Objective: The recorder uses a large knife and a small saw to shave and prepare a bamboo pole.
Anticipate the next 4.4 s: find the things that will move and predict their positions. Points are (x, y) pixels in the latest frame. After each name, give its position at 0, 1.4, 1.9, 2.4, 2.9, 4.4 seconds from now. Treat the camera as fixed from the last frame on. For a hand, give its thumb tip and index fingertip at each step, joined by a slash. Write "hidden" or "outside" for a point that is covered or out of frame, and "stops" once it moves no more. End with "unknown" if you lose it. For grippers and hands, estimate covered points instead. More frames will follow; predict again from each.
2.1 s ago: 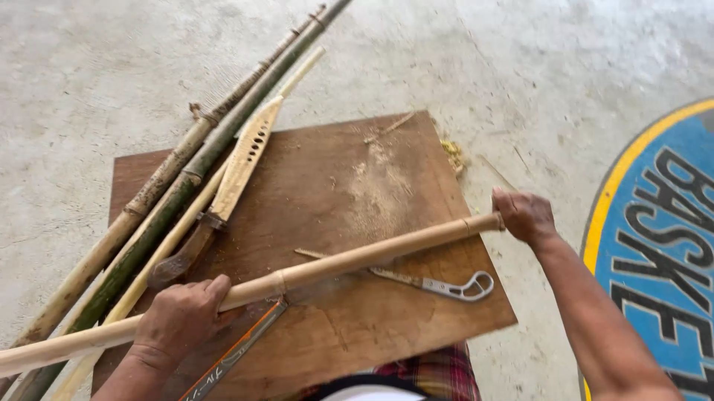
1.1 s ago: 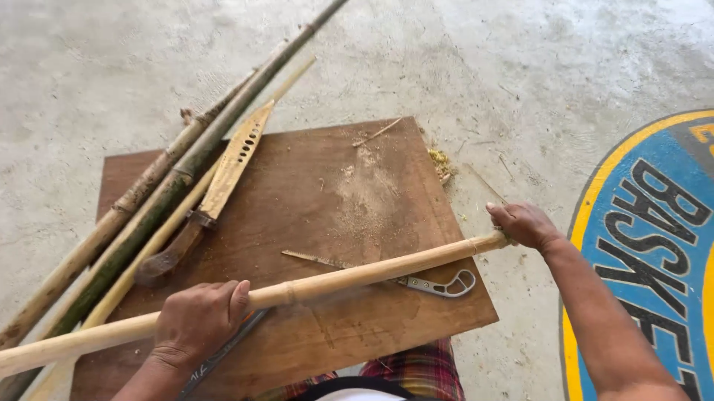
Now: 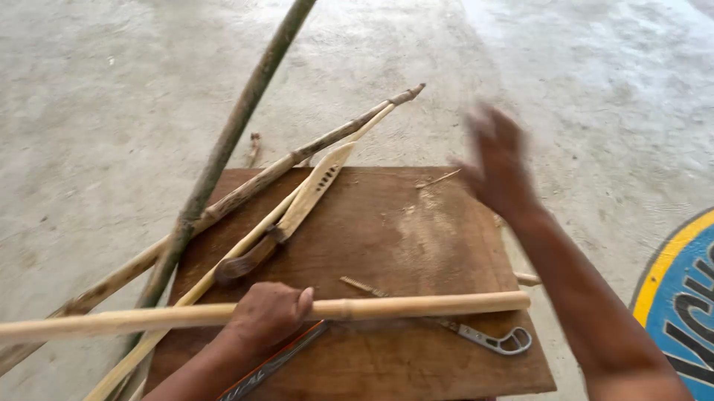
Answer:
smooth tan bamboo pole: (229, 315) (185, 314) (215, 322) (223, 319) (213, 311) (330, 237)
green bamboo pole: (192, 214) (250, 205) (256, 199) (263, 196) (262, 188) (236, 212)
left hand: (312, 294)/(289, 316) (308, 290)/(290, 313) (325, 294)/(305, 308) (342, 313)/(305, 308) (339, 299)/(303, 299) (321, 230)/(316, 224)
right hand: (452, 160)/(465, 115) (317, 142)/(332, 156) (354, 109)/(362, 125) (356, 119)/(362, 118) (367, 118)/(369, 118) (506, 304)/(523, 295)

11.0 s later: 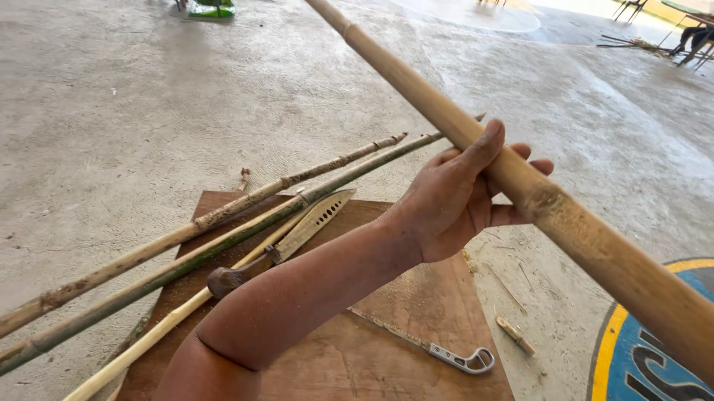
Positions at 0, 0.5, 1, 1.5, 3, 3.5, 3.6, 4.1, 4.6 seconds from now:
smooth tan bamboo pole: (519, 180) (476, 200) (468, 209) (241, 202) hidden hidden hidden hidden hidden
mottled brown bamboo pole: (201, 225) (201, 225) (201, 225) (201, 225) (201, 225) (201, 225) (201, 225) (201, 225) (126, 256)
small saw with grey handle: (415, 342) (415, 342) (415, 342) (415, 342) (415, 342) (415, 342) (415, 342) (415, 342) (402, 347)
left hand: (491, 127)/(520, 151) (441, 145)/(467, 166) (442, 158)/(469, 180) (293, 205)/(267, 182) unknown
right hand: (510, 360)/(503, 338) (474, 238)/(476, 209) (471, 217)/(487, 194) (433, 348)/(434, 325) (442, 333)/(441, 305) (454, 343)/(454, 318) (457, 344)/(457, 321) (434, 377)/(438, 338) (443, 375)/(441, 345)

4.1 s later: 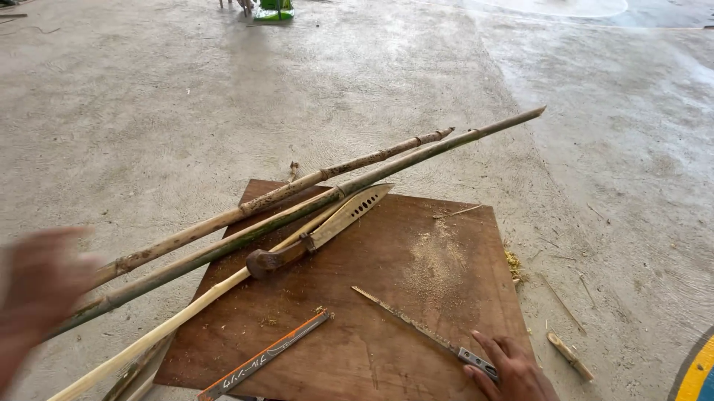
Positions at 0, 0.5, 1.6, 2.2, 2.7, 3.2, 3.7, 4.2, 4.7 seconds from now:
green bamboo pole: (292, 214) (292, 214) (292, 214) (292, 214) (292, 214) (292, 214) (292, 214) (272, 228) (277, 229)
mottled brown bamboo pole: (243, 211) (187, 240) (169, 216) (152, 206) (168, 191) (274, 203) (220, 183) (226, 213) (229, 214)
small saw with grey handle: (441, 342) (435, 337) (353, 293) stops
left hand: (98, 262)/(86, 235) (222, 240)/(206, 221) (199, 213)/(176, 209) (187, 198)/(162, 197) (220, 181)/(196, 175) (323, 207)/(308, 194) (260, 172)/(243, 173) (260, 200)/(250, 200) (260, 215)/(258, 196)
right hand: (468, 368)/(473, 331) (481, 370)/(478, 340) (408, 310)/(384, 288) (387, 310)/(379, 284) (405, 267)/(405, 229) (455, 269)/(469, 229) (351, 250)/(342, 228) (258, 246)/(254, 222) (264, 235)/(253, 223)

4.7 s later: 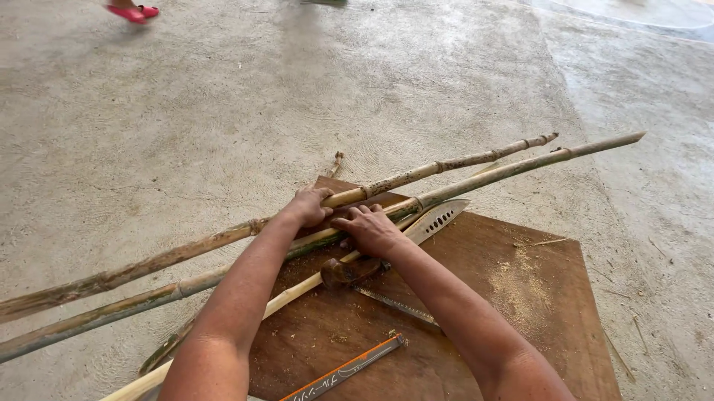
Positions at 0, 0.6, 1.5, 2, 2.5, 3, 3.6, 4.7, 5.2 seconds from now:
green bamboo pole: (348, 231) (385, 255) (430, 345) (406, 323) (395, 307) (389, 291) (385, 301) (391, 344) (395, 329)
mottled brown bamboo pole: (307, 209) (310, 206) (318, 204) (287, 198) stops
small saw with grey handle: (422, 316) (422, 316) (422, 316) (422, 316) (437, 318) (412, 351) (312, 295) stops
large knife with perforated blade: (408, 236) (408, 236) (408, 236) (408, 236) (408, 236) (408, 236) (408, 236) (503, 287) (484, 337)
left hand: (333, 213)/(333, 193) (331, 212)/(330, 190) (336, 217)/(351, 178) (358, 381)/(359, 319) (356, 350)/(354, 301) (359, 320)/(360, 275) (356, 342)/(363, 296) (354, 394)/(364, 339) unknown
right hand: (341, 238)/(331, 222) (383, 261)/(372, 244) (451, 341)/(430, 319) (436, 299)/(423, 284) (449, 340)/(455, 309) (412, 389)/(414, 366) (402, 323)/(403, 322) (443, 356)/(421, 326) outside

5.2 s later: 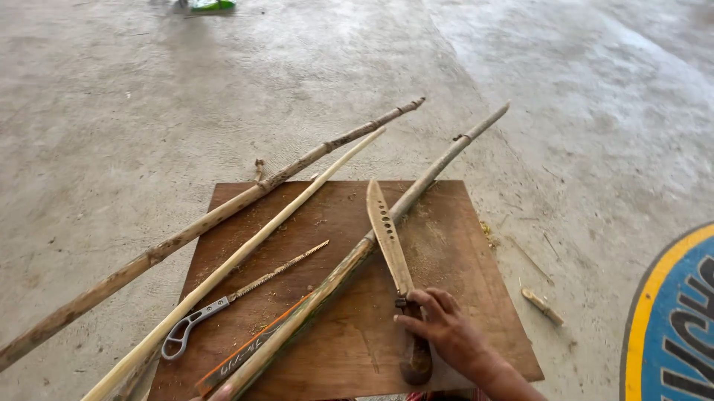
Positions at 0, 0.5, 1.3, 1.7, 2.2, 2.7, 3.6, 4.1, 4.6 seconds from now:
green bamboo pole: (313, 281) (319, 276) (336, 250) (321, 284) (296, 307) (352, 290) (313, 300) (269, 334) (271, 331)
large knife with perforated blade: (399, 273) (400, 263) (437, 292) (469, 268) (486, 252) (490, 240) (513, 228) (516, 238) (514, 246)
right hand: (422, 332)/(400, 321) (406, 307)/(421, 273) (459, 338)/(459, 318) (499, 313)/(505, 282) (507, 288)/(515, 267) (511, 273)/(521, 247) (534, 255)/(540, 252) (518, 279)/(533, 271) (517, 290)/(538, 276)

